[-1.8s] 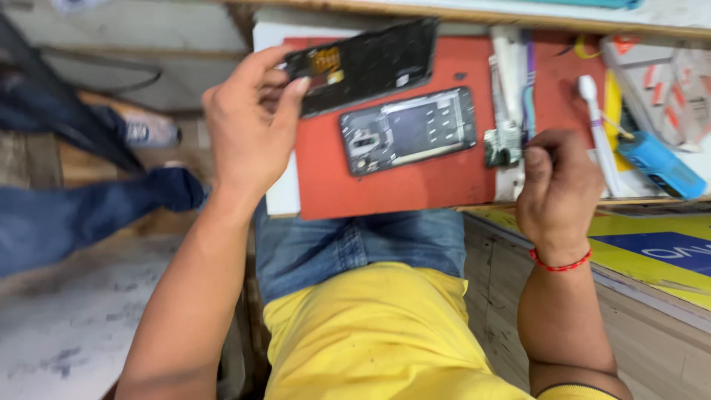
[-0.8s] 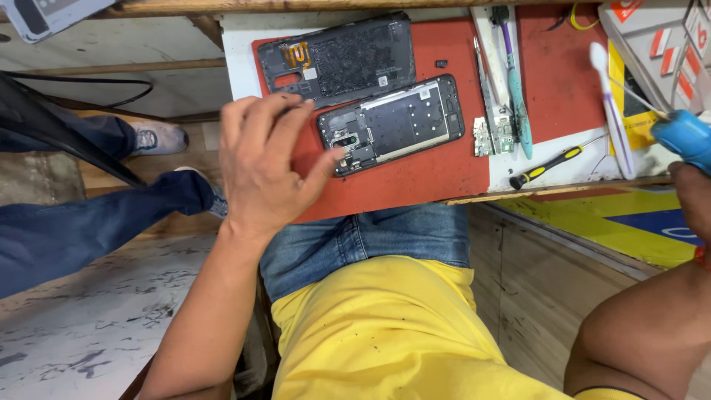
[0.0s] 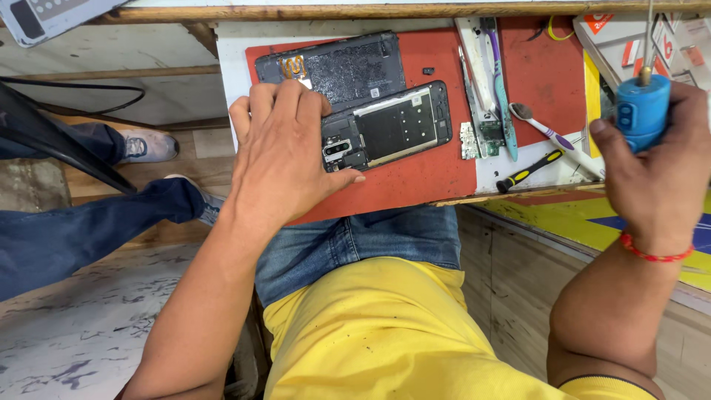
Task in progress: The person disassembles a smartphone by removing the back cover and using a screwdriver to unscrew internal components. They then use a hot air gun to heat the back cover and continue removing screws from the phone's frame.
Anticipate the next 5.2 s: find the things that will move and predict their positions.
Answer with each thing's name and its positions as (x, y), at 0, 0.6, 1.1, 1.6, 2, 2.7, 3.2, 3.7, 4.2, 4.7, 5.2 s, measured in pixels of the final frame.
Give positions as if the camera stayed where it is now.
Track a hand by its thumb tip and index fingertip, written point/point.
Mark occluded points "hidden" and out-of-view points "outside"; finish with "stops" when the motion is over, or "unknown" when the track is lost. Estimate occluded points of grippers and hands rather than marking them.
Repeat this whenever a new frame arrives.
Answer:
opened smartphone body: (381, 128) (402, 164) (341, 136) (326, 163) (317, 168) (321, 176) stops
blue electric rotary tool with metal rod: (642, 111) (568, 132) (459, 144) (433, 151) (430, 151) (446, 147) (451, 147) (443, 165) (435, 188) (426, 210) (437, 205)
left hand: (358, 181)/(326, 109) (361, 185)/(347, 164) (312, 127)/(284, 91) (332, 156)/(326, 118) (327, 155)/(323, 119) (331, 165)/(332, 130) (333, 166)/(333, 128) (335, 167)/(335, 128) (331, 166)/(331, 129) stops
right hand: (602, 127)/(645, 107) (531, 140)/(570, 121) (421, 160)/(440, 127) (434, 168)/(430, 135) (426, 162)/(429, 132) (445, 158)/(449, 122) (451, 160)/(455, 124) (445, 177)/(441, 145) (435, 198)/(432, 164) (432, 219)/(425, 183) (444, 218)/(437, 178)

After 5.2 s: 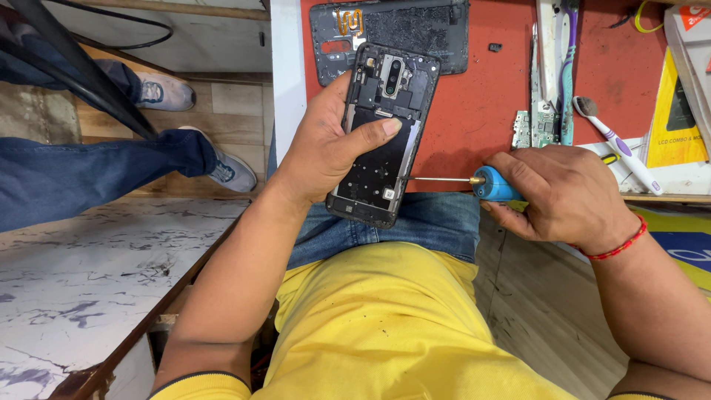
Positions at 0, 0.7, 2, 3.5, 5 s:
opened smartphone body: (383, 134) (373, 122) (328, 95) (343, 101) (295, 97)
blue electric rotary tool with metal rod: (497, 184) (492, 193) (480, 201) (485, 188) (449, 207)
left hand: (396, 125)/(397, 86) (373, 104)/(387, 77) (295, 50)/(346, 42) (306, 43)/(366, 41) (256, 63)/(306, 40)
right hand: (490, 202)/(493, 160) (483, 210)/(486, 168) (467, 212)/(476, 176) (474, 207)/(478, 165) (432, 216)/(444, 186)

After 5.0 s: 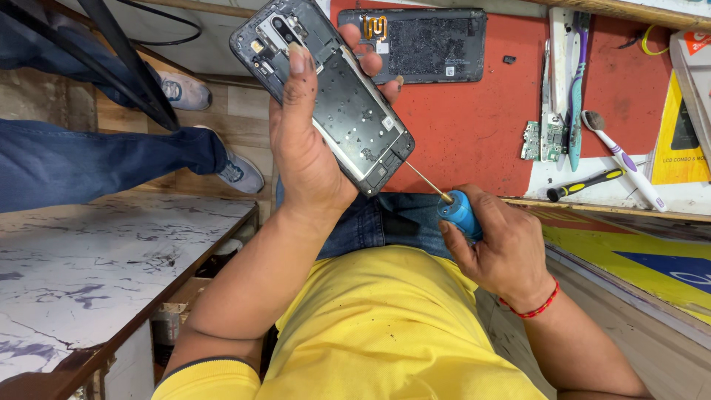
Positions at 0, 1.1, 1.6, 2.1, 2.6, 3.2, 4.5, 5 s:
opened smartphone body: (323, 96) (328, 98) (319, 99) (319, 97) (321, 97) (323, 100) (329, 101) (382, 131)
blue electric rotary tool with metal rod: (460, 213) (447, 232) (444, 235) (450, 236) (449, 233) (447, 229) (445, 232) (474, 217)
left hand: (291, 61)/(338, 43) (281, 68)/(337, 49) (264, 88)/(324, 52) (265, 89)/(314, 50) (272, 82)/(328, 49) (269, 95)/(311, 53) (273, 93)/(316, 52) (324, 67)/(389, 33)
right hand: (442, 221)/(456, 193) (435, 247)/(440, 211) (433, 247)/(435, 215) (437, 246)/(440, 215) (438, 248)/(442, 211) (434, 243)/(440, 209) (433, 246)/(437, 211) (456, 233)/(460, 195)

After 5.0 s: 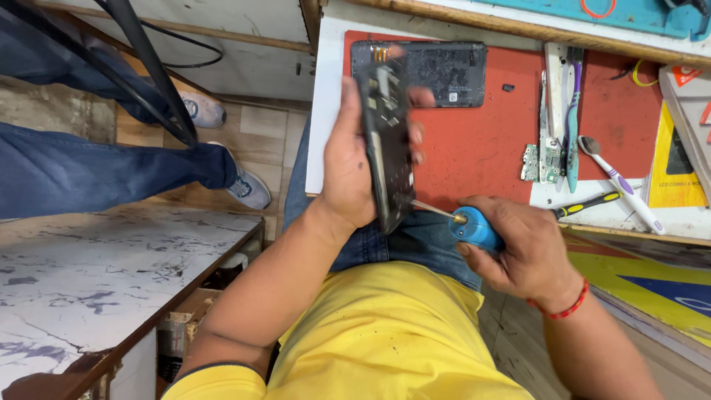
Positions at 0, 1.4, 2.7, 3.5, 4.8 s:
opened smartphone body: (389, 144) (406, 164) (405, 167) (397, 164) (420, 187)
blue electric rotary tool with metal rod: (475, 228) (468, 186) (476, 184) (503, 180) (462, 200)
left hand: (337, 84)/(396, 55) (399, 89)/(455, 97) (397, 91)/(455, 94) (386, 134)/(429, 85) (416, 176)/(436, 118)
right hand: (458, 244)/(462, 206) (456, 201)/(461, 165) (465, 197)/(473, 162) (488, 184)/(496, 160) (444, 213)/(458, 173)

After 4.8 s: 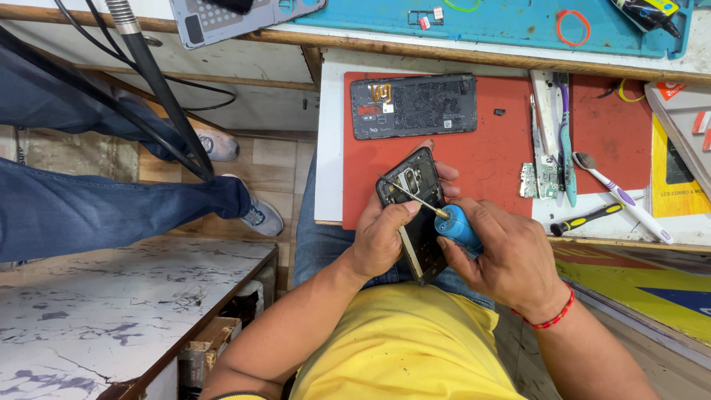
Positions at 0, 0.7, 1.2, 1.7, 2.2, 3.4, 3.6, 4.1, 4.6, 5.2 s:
opened smartphone body: (418, 216) (420, 221) (410, 233) (404, 235) (408, 238) (412, 237) (412, 237) (412, 234) (393, 230) (393, 234)
blue electric rotary tool with metal rod: (458, 227) (471, 223) (472, 222) (478, 217) (482, 212) (480, 215) (478, 219) (477, 227) (511, 211) (512, 206)
left hand: (412, 206)/(429, 149) (416, 213)/(449, 185) (380, 188)/(438, 153) (353, 175)/(445, 167) (365, 171)/(452, 172) (369, 162)/(457, 177) (370, 163)/(454, 175) (358, 163)/(450, 168) (395, 181)/(420, 179) (394, 179)/(418, 183)
right hand: (442, 239)/(452, 200) (455, 237)/(461, 200) (459, 235)/(467, 198) (466, 232)/(472, 194) (473, 227)/(478, 189) (469, 230)/(476, 195) (467, 233)/(471, 201) (465, 242)/(471, 205) (497, 223)/(506, 187) (500, 219)/(506, 185)

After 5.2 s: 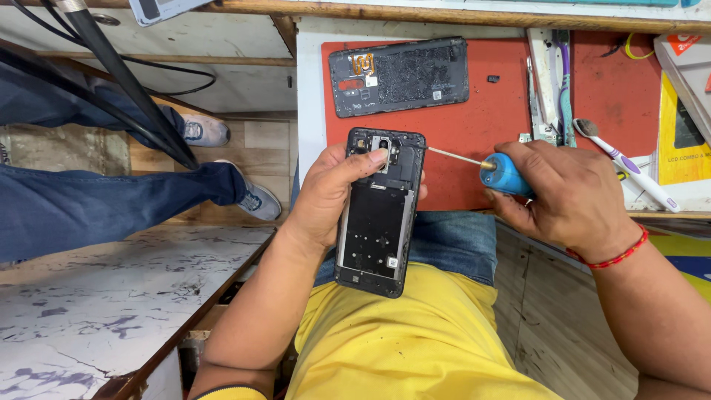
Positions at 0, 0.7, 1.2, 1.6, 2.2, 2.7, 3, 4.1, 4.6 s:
black phone back cover: (399, 77) (399, 77) (399, 77) (399, 77) (399, 77) (399, 77) (399, 77) (402, 80) (438, 65)
opened smartphone body: (380, 211) (370, 190) (368, 187) (369, 174) (411, 144) (407, 157) (417, 150) (424, 148) (424, 148)
blue electric rotary tool with metal rod: (505, 176) (486, 221) (491, 222) (520, 180) (617, 167) (626, 174) (628, 175) (619, 172) (622, 175)
left hand: (377, 153)/(404, 156) (361, 130)/(394, 137) (358, 127)/(390, 134) (332, 135)/(365, 115) (346, 141)/(347, 115) (368, 153)/(357, 116) (380, 156)/(366, 126) (384, 110)/(382, 69) (380, 89)/(386, 79)
right hand: (494, 190)/(498, 153) (480, 234)/(476, 195) (482, 236)/(478, 198) (498, 189)/(513, 151) (600, 165)/(611, 149) (617, 177)/(637, 143) (622, 179)/(636, 145) (612, 182)/(632, 146) (612, 180)/(633, 144)

